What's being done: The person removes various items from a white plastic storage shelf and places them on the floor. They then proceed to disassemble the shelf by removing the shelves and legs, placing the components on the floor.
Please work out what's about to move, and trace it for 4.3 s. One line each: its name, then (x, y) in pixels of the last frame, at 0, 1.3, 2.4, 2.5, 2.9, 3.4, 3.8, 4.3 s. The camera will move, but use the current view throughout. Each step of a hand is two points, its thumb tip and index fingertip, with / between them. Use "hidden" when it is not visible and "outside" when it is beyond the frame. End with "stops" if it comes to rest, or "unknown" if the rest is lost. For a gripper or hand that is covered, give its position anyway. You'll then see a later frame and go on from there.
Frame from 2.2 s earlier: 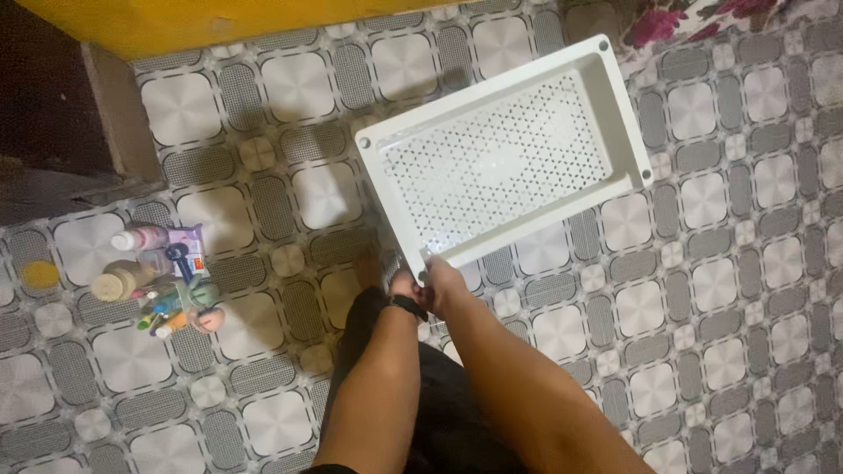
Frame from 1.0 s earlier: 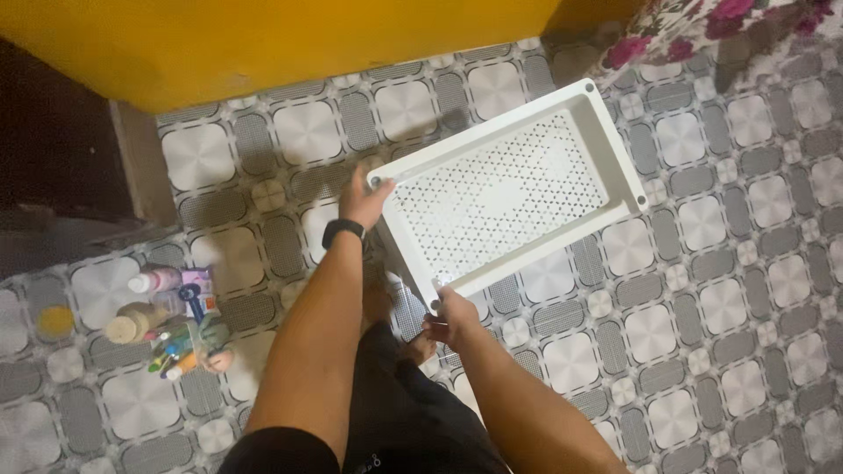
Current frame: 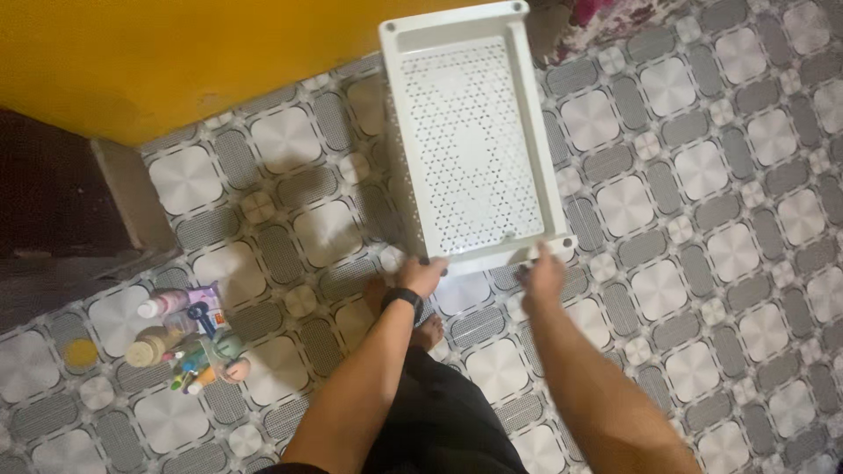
white perforated plastic tray: (472, 142) (480, 150) (506, 148) (505, 155) (502, 170) (496, 183) (493, 182) (481, 222)
white plastic tiered shelf rack: (411, 184) (416, 190) (445, 186) (444, 187) (444, 204) (431, 205) (432, 218) hidden
left hand: (444, 262)/(432, 265) (447, 265)/(452, 271) (419, 96)/(391, 99) (413, 74)/(389, 71) (418, 81)/(407, 75) (396, 122)/(381, 122) (392, 136)/(379, 137) (372, 232)/(356, 232)
right hand: (541, 242)/(531, 250) (471, 268)/(461, 280) (496, 262)/(491, 273) (495, 270)/(492, 278) (493, 287)/(487, 293) (522, 293)/(521, 294) (531, 290)/(528, 290) (559, 301)/(557, 307)

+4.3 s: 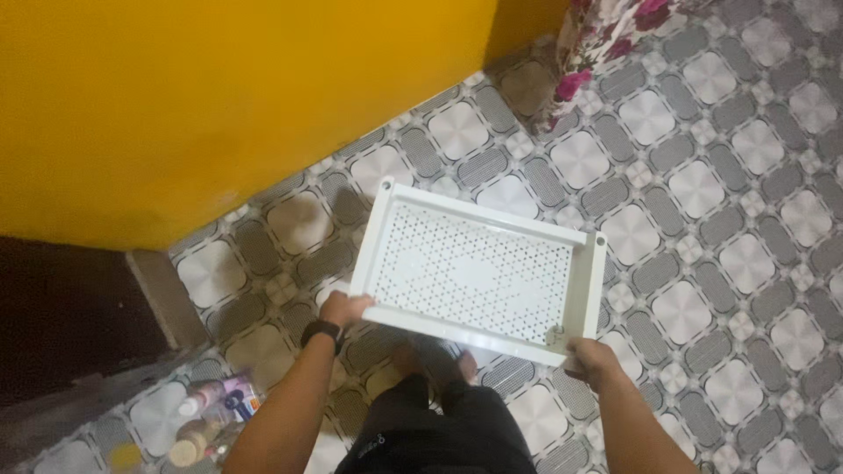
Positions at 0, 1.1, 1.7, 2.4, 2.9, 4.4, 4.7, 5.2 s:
white perforated plastic tray: (477, 274) (473, 293) (478, 263) (579, 257) (646, 271) (590, 236) (614, 211) (614, 211)
white plastic tiered shelf rack: hidden hidden hidden (452, 291) (434, 255) (509, 226) (508, 231) (498, 218)
white lattice side panel: hidden hidden hidden hidden (493, 270) (515, 222) (512, 233) (542, 244)
left hand: (370, 301)/(356, 302) (366, 227)/(365, 209) (368, 196)/(360, 173) (413, 132)/(387, 114) (504, 295)/(472, 275) (533, 256)/(522, 229) (527, 260)/(514, 235) (568, 248)/(553, 217)
right hand: (571, 343)/(571, 349) (568, 369)/(567, 374) (591, 326)/(592, 330) (639, 365)/(633, 384) (625, 349)/(616, 352) (573, 282)/(571, 282) (586, 277)/(585, 278) (530, 290)/(518, 293)

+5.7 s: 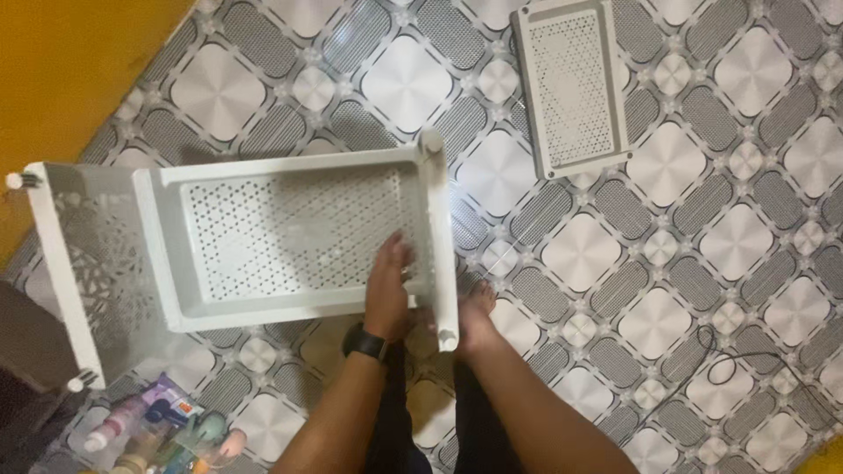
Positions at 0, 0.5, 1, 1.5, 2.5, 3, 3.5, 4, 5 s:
white plastic tiered shelf rack: (290, 237) (271, 223) (267, 220) (271, 218) (272, 223) (252, 203) (270, 180) (272, 179) (269, 163)
white lattice side panel: (435, 237) (422, 212) (411, 210) (411, 207) (416, 215) (391, 278) (287, 318) (265, 328) (352, 242)
left hand: (398, 253)/(396, 237) (393, 281)/(388, 295) (400, 272)/(405, 283) (401, 272)/(407, 290) (401, 285)/(406, 291) (340, 307)/(341, 313) (284, 290)/(290, 287) (354, 272)/(372, 269) (266, 310)/(281, 302)
right hand: (452, 287)/(433, 287) (435, 280)/(417, 283) (428, 280)/(413, 285) (427, 280)/(411, 286) (452, 242)/(442, 249) (460, 175)/(440, 193) (387, 280)/(387, 280) (364, 304)/(367, 295) (418, 293)/(443, 272)

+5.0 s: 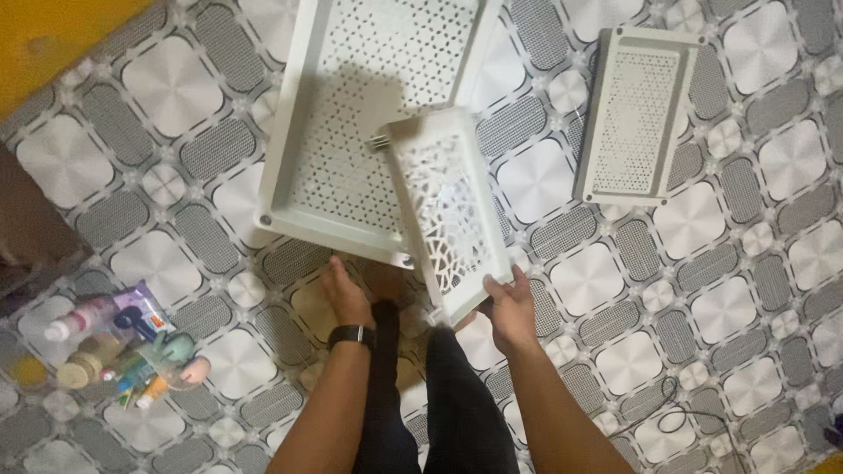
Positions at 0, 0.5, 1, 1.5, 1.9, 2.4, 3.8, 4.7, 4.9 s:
white plastic tiered shelf rack: (382, 112) (403, 113) (408, 99) (425, 119) (432, 122) (414, 126) (369, 134) (361, 127) (364, 129)
white lattice side panel: (445, 213) (543, 220) (586, 225) (599, 205) (606, 178) (621, 157) stops
left hand: (330, 257)/(336, 253) (445, 240)/(416, 206) (468, 186)/(445, 137) (446, 189)/(439, 148) (450, 196)/(447, 160) (456, 200)/(442, 160) (396, 232)/(343, 213) (474, 205)/(485, 227) (475, 204)/(486, 225)
right hand: (490, 279)/(509, 266) (547, 287)/(539, 285) (589, 272)/(579, 271) (603, 245)/(597, 240) (610, 216)/(600, 216) (603, 217)/(594, 216) (523, 205)/(503, 208) (514, 221)/(500, 224) (520, 223)/(508, 227)

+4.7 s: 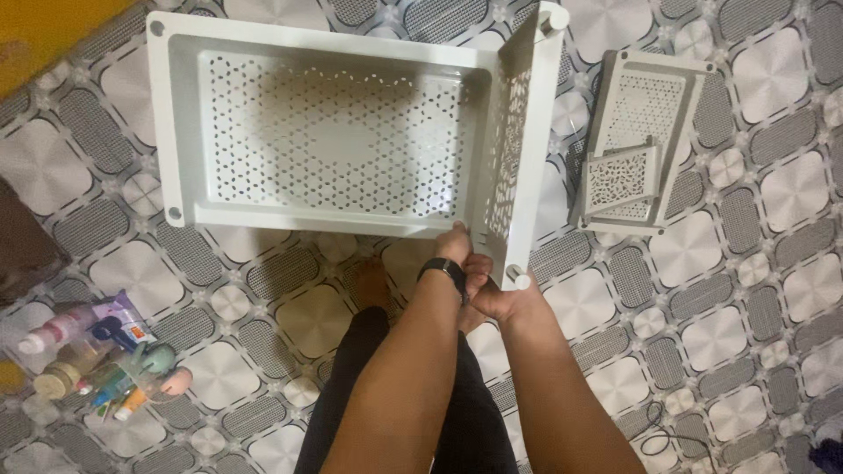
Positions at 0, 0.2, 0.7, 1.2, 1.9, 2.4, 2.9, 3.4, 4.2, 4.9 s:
white plastic tiered shelf rack: (329, 132) (334, 134) (329, 138) (322, 126) (360, 104) (349, 110) (337, 114) (351, 90) (407, 106) (440, 114)
white lattice side panel: (515, 151) (521, 150) (519, 142) (507, 176) (364, 270) (310, 272) (267, 287) (374, 202) (601, 213) (615, 193)
left hand: (456, 219)/(468, 242) (457, 217)/(468, 239) (458, 223)/(490, 255) (441, 238)/(441, 244) (312, 243)/(303, 229) (400, 243)/(399, 234) (384, 241)/(388, 230) (376, 250)/(377, 237) (460, 205)/(450, 157) (460, 201)/(457, 151)
right hand: (495, 239)/(479, 243) (501, 242)/(487, 246) (506, 227)/(475, 241) (490, 258)/(469, 260) (461, 236)/(454, 235) (406, 270)/(408, 271) (381, 283)/(378, 260) (446, 260)/(462, 239) (599, 263)/(592, 259) (614, 232)/(601, 226)

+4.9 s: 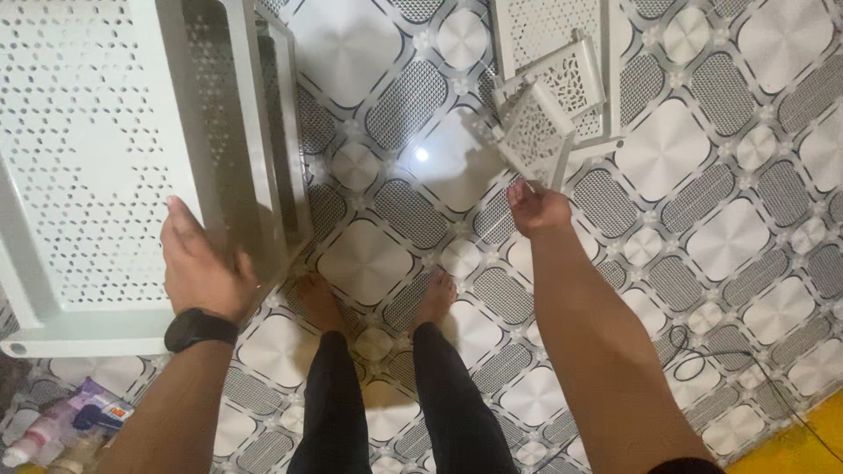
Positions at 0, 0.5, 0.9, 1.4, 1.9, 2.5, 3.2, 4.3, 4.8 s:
white plastic tiered shelf rack: (105, 158) (105, 161) (64, 173) (46, 197) (62, 178) (52, 196) (61, 196) (81, 187) (61, 191)
white lattice side panel: (533, 132) (577, 93) stops
left hand: (238, 248)/(166, 198) (238, 251)/(165, 196) (225, 248)/(153, 198) (226, 272)/(151, 219) (150, 375)/(107, 334) (183, 342)/(186, 316) (201, 331)/(205, 311) (198, 337)/(198, 315) (167, 359)/(145, 332)
right hand: (545, 185)/(527, 181) (532, 195)/(526, 192) (451, 258)/(444, 256) (279, 311)/(267, 311) (234, 329)/(233, 319) (234, 338)/(245, 298) (223, 331)/(226, 294) (253, 307)/(259, 284) (259, 323)/(259, 287)

